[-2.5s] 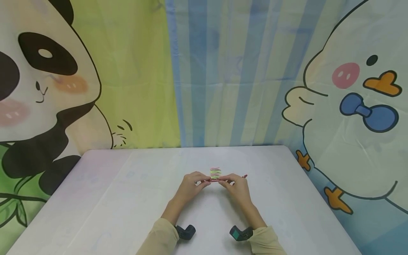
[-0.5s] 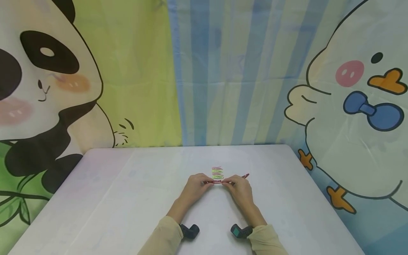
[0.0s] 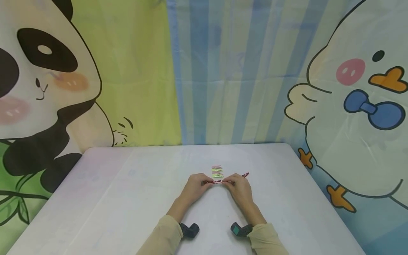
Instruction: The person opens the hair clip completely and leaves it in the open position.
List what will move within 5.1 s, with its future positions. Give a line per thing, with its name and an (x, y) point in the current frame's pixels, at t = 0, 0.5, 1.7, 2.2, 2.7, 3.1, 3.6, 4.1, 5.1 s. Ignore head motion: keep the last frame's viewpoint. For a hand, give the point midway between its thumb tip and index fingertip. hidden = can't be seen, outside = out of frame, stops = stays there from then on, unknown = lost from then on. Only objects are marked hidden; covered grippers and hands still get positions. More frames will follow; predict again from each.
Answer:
left hand: (212, 183) (212, 183) (213, 182) (213, 181) (213, 180) (212, 180) (213, 179) (212, 179) (218, 177)
right hand: (221, 183) (220, 184) (222, 181) (222, 181) (222, 180) (222, 180) (222, 179) (222, 179) (243, 176)

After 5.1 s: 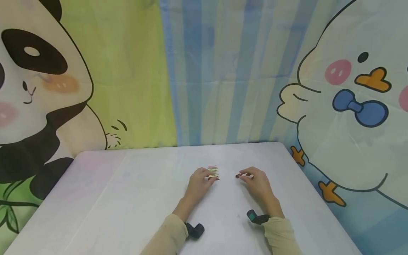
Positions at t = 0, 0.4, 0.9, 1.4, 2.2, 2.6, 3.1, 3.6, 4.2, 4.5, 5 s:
left hand: (214, 177) (227, 183) (236, 178) (238, 176) (237, 176) (237, 176) (237, 176) stops
right hand: (239, 175) (247, 175) (245, 174) stops

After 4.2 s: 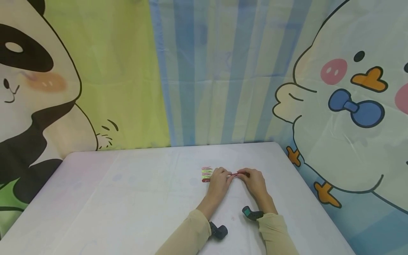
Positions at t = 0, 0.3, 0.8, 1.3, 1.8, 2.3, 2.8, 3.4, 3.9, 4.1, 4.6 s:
red snap hair clip: (235, 174) (234, 174) (234, 173) (234, 173) (234, 173) (234, 173) (233, 173) (231, 173) (227, 173) stops
left hand: (231, 176) (232, 176) (231, 174) (230, 174) (230, 174) (230, 174) (229, 173) (226, 173) (224, 174) (222, 173) (221, 171)
right hand: (237, 174) (237, 174) (237, 174) (237, 174) (237, 174) (237, 174) (236, 173) (233, 174) (229, 175) stops

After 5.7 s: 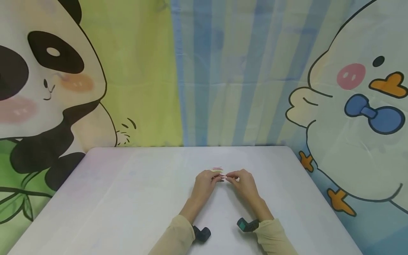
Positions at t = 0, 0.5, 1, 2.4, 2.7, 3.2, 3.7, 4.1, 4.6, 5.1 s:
red snap hair clip: (224, 176) (219, 179) (218, 180) (218, 183) stops
left hand: (219, 176) (215, 179) (214, 180) (214, 183) (214, 183) (213, 186) stops

